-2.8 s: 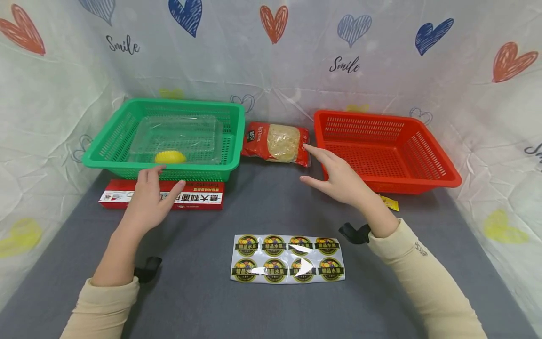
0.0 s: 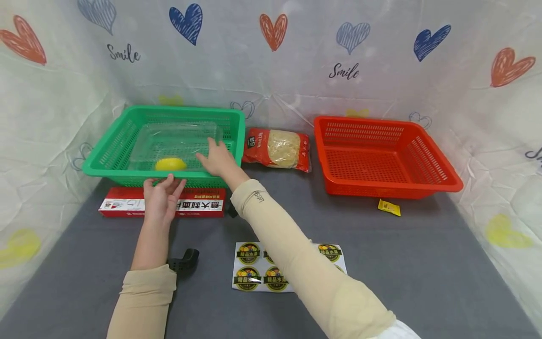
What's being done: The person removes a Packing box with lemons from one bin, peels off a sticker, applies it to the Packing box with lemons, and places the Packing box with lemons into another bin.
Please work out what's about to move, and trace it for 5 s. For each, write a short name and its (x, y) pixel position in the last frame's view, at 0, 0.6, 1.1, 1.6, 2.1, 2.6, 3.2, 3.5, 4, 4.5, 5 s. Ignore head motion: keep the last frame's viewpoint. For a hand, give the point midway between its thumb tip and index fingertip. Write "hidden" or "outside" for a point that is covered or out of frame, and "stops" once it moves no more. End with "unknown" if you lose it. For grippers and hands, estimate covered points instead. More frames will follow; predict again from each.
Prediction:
clear plastic clamshell box with a lemon: (175, 147) (176, 147) (175, 147) (175, 145) (176, 142) (179, 140) (181, 135) (187, 131) (201, 137) (222, 145) (246, 156)
right hand: (201, 145) (200, 144) (199, 146) (200, 145) (201, 144) (203, 141) (214, 136) (224, 132) (243, 137) (267, 147) (290, 160)

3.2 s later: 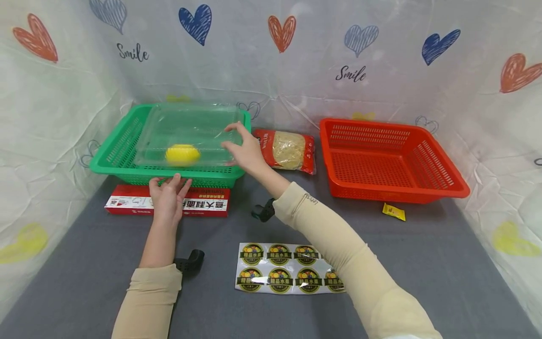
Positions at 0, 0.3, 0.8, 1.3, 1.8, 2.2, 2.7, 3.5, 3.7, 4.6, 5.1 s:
clear plastic clamshell box with a lemon: (189, 135) (195, 130) (209, 137) (230, 145) (253, 156) (270, 167) (286, 179) (289, 202) (289, 207) (285, 209) (284, 202)
right hand: (221, 136) (231, 133) (250, 137) (274, 148) (296, 162) (314, 174) (330, 189) (331, 211) (333, 216) (325, 218) (323, 211)

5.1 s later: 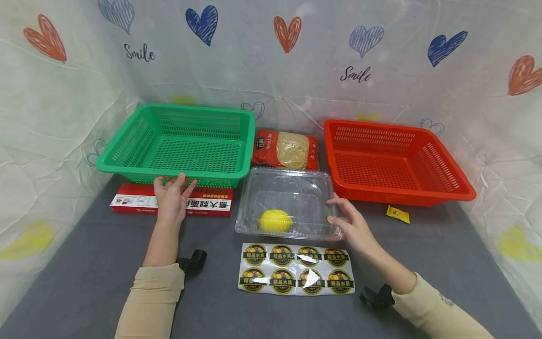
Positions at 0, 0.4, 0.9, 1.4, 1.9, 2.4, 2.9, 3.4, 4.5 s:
left hand: (175, 173) (175, 173) (174, 172) (192, 180) (209, 202) (221, 220) (228, 232) (240, 247) (252, 256)
right hand: (326, 212) (325, 209) (325, 208) (331, 210) (331, 218) (323, 226) (326, 221) (320, 225) (270, 254)

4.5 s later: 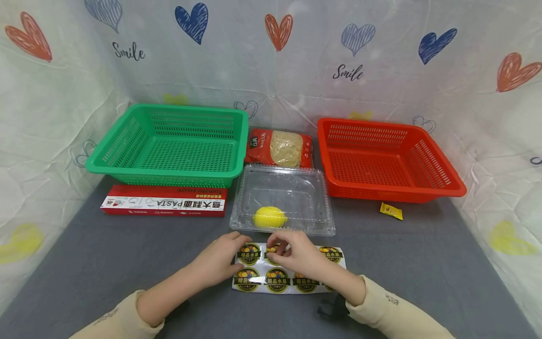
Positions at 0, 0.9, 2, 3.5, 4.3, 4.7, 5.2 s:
round black and gold fruit sticker: (249, 254) (248, 256) (248, 257) (279, 205) (284, 186) stops
left hand: (246, 256) (245, 257) (246, 260) (265, 202) (271, 184) (271, 188) (273, 190)
right hand: (264, 253) (254, 257) (257, 256) (287, 210) (292, 187) stops

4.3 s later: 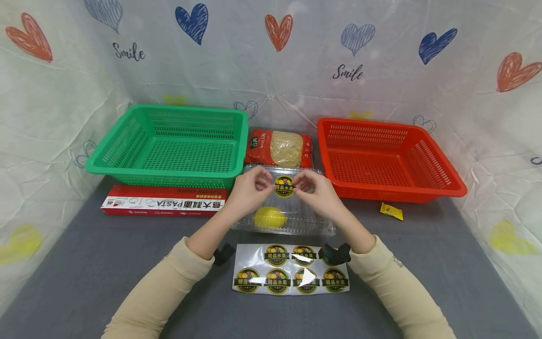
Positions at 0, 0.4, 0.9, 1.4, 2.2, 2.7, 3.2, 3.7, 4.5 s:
left hand: (271, 185) (271, 188) (273, 190) (274, 192) (274, 199) (270, 194) (262, 188) (252, 187) (244, 195)
right hand: (292, 188) (291, 188) (290, 190) (289, 192) (286, 191) (294, 186) (297, 187) (305, 188) (331, 188)

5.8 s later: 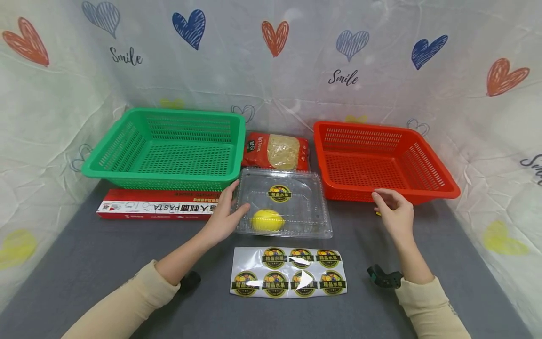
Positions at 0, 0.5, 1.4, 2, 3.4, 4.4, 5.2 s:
clear plastic clamshell box with a lemon: (279, 202) (280, 203) (281, 203) (281, 208) (290, 210) (324, 178) (355, 157)
round black and gold fruit sticker: (279, 194) (279, 194) (280, 195) (280, 200) (289, 198) (321, 166) (351, 146)
left hand: (241, 192) (243, 191) (243, 192) (242, 196) (246, 190) (279, 159) (311, 141)
right hand: (373, 193) (382, 194) stops

